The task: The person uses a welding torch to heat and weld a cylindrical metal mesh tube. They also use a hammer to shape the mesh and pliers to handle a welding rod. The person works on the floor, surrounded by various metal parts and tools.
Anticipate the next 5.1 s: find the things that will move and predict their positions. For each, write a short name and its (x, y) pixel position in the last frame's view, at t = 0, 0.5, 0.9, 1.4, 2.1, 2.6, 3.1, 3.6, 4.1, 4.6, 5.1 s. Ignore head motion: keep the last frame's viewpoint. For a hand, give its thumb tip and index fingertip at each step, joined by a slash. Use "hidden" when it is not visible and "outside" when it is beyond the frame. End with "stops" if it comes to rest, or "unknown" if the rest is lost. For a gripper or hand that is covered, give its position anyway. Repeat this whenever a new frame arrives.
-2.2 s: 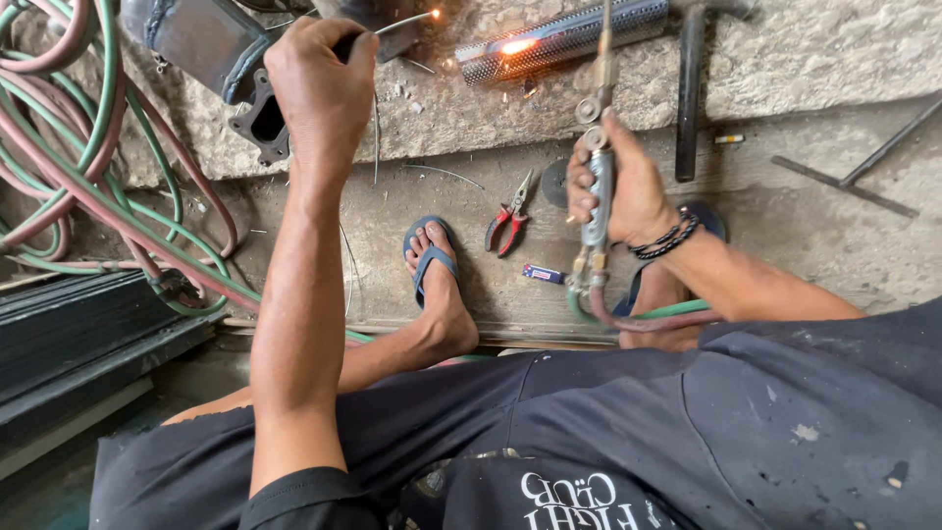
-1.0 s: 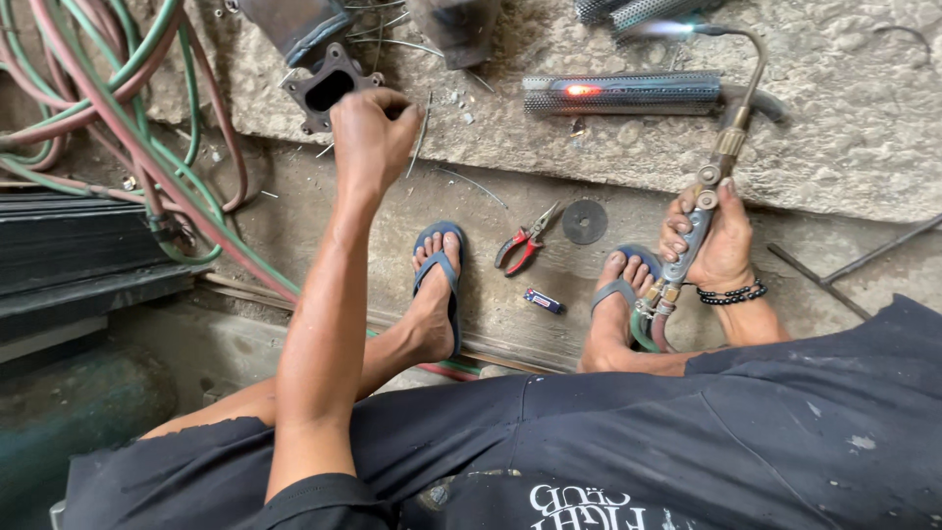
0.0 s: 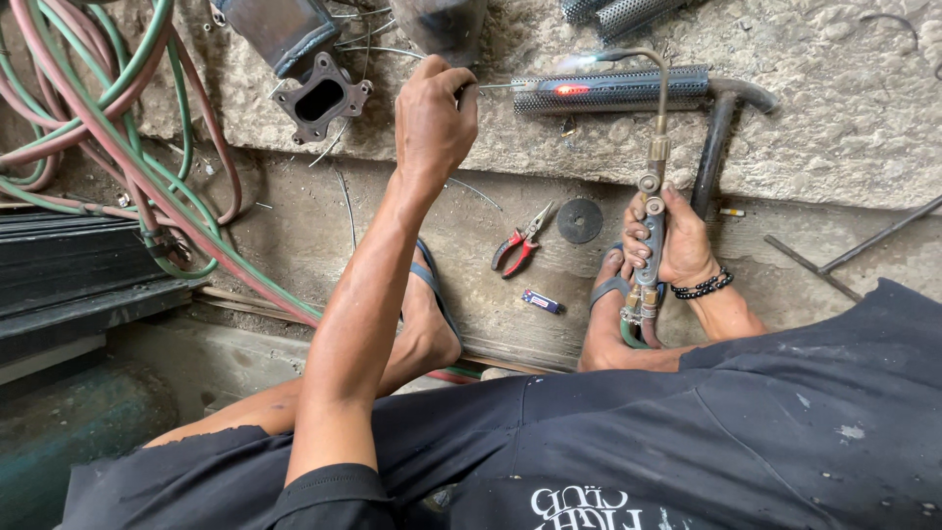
gas welding torch: (652, 193) (672, 187) (692, 182) (667, 193) (647, 195) (625, 197) (631, 188) (623, 192) (615, 193) stops
right hand: (666, 195)/(648, 220) (687, 190)/(658, 218) (707, 185)/(676, 214) (681, 193)/(655, 222) (662, 196)/(640, 225) (638, 196)/(621, 221) (644, 185)/(625, 216) (635, 192)/(619, 205) (626, 189)/(615, 221) stops

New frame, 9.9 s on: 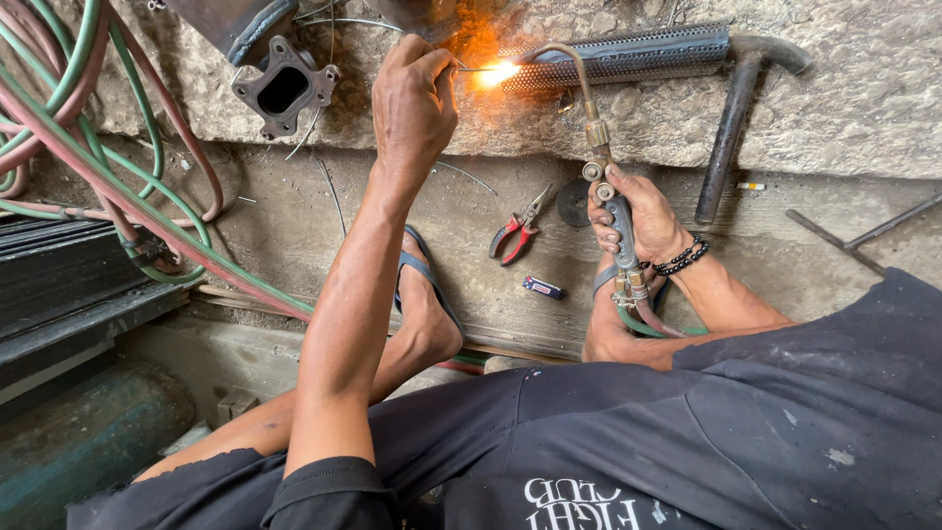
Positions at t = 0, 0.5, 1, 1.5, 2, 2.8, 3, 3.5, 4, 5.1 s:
gas welding torch: (601, 181) (599, 179) (598, 179) (599, 179) (598, 178) (633, 188) (633, 187) (631, 187) stops
thin welding rod: (473, 69) (472, 69) (470, 67) (471, 67) (467, 65) (518, 59) (523, 58) (524, 59) (521, 61) (514, 65)
left hand: (448, 75)/(450, 81) (447, 73)/(451, 78) (446, 74)/(450, 75) (446, 75)/(447, 79) (437, 72)/(438, 82) (489, 56)/(492, 66) (491, 58)/(495, 69) (497, 61)/(499, 67) (494, 63)/(497, 67) (490, 67)/(490, 76)
right hand: (612, 175)/(606, 209) (610, 176)/(603, 208) (608, 174)/(603, 207) (608, 174)/(603, 207) (609, 174)/(603, 207) (642, 186)/(632, 217) (642, 184)/(629, 216) (639, 185)/(626, 215) stops

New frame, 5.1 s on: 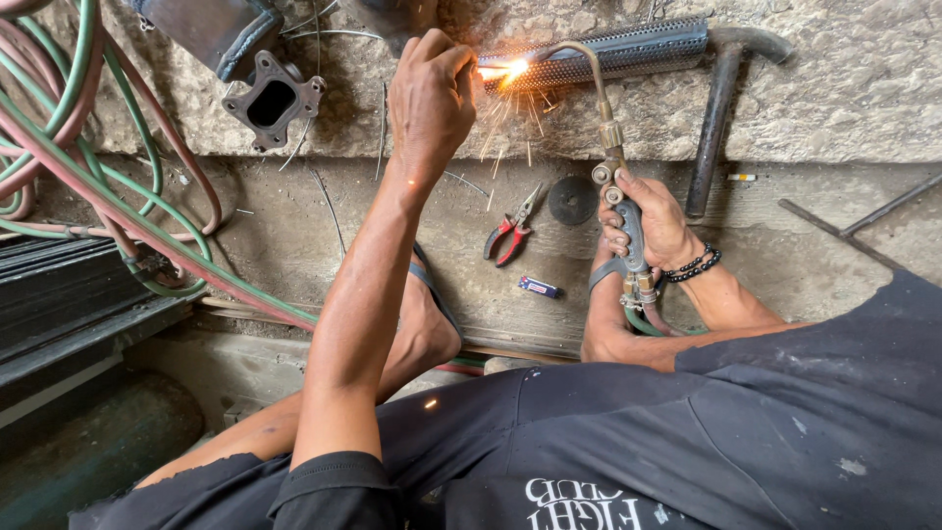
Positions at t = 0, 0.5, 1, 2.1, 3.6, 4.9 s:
gas welding torch: (609, 183) (606, 182) (692, 148) (858, 66) (845, 79) (845, 79)
thin welding rod: (490, 68) (462, 67) (354, 144) stops
metal-handled hammer: (715, 118) (715, 118) (715, 118) (715, 118) (682, 122) (706, 112)
left hand: (469, 70)/(470, 80) (439, 75)/(440, 76) (329, 155)/(322, 148) (214, 456)/(214, 379) (181, 427)/(192, 349) outside
right hand: (621, 179)/(611, 211) (620, 176)/(610, 208) (704, 131)/(687, 178) (830, 118)/(873, 108) (690, 165)/(701, 180) (713, 159)/(728, 187)

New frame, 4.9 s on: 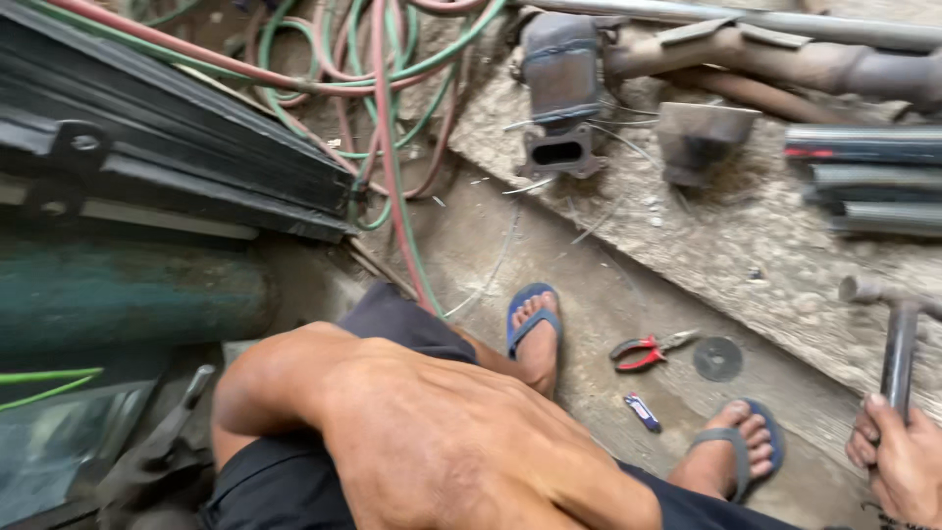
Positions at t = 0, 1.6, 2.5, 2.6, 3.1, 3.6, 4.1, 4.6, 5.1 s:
metal-handled hammer: (898, 361) (860, 366) stops
left hand: (702, 470)/(494, 411) outside outside outside outside outside outside outside outside
right hand: (876, 401)/(883, 431) (926, 484)/(937, 443) (709, 427)/(720, 435) (713, 426)/(724, 437) outside outside outside outside outside

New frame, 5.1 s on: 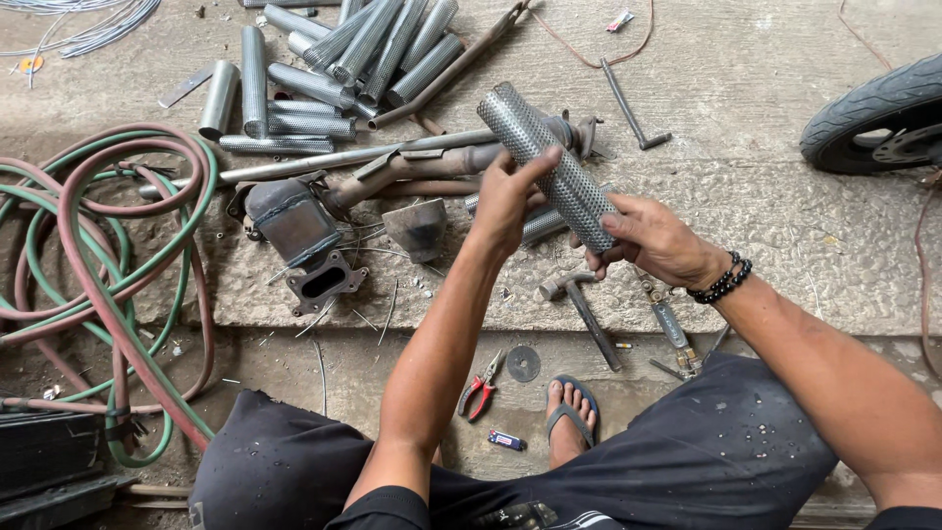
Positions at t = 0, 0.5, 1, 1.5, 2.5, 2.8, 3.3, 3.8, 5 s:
loosely rolled perforated metal mesh tube: (552, 169) (579, 179) (573, 180) (580, 182) (584, 177) (596, 186) (592, 229) (609, 143) (596, 244)
left hand: (575, 154)/(546, 151) (612, 200)/(567, 175) (608, 198)/(563, 176) (618, 213)/(581, 178) (607, 210)/(581, 194) (637, 215)/(599, 192) (603, 259)/(601, 216) (530, 154)/(508, 136) (611, 237)/(602, 231)
right hand: (604, 225)/(578, 223) (626, 167)/(597, 205) (612, 179)/(595, 219) (597, 167)/(571, 193) (608, 157)/(589, 198) (615, 160)/(578, 187) (630, 180)/(637, 161) (695, 131)/(692, 144) (615, 221)/(601, 204)

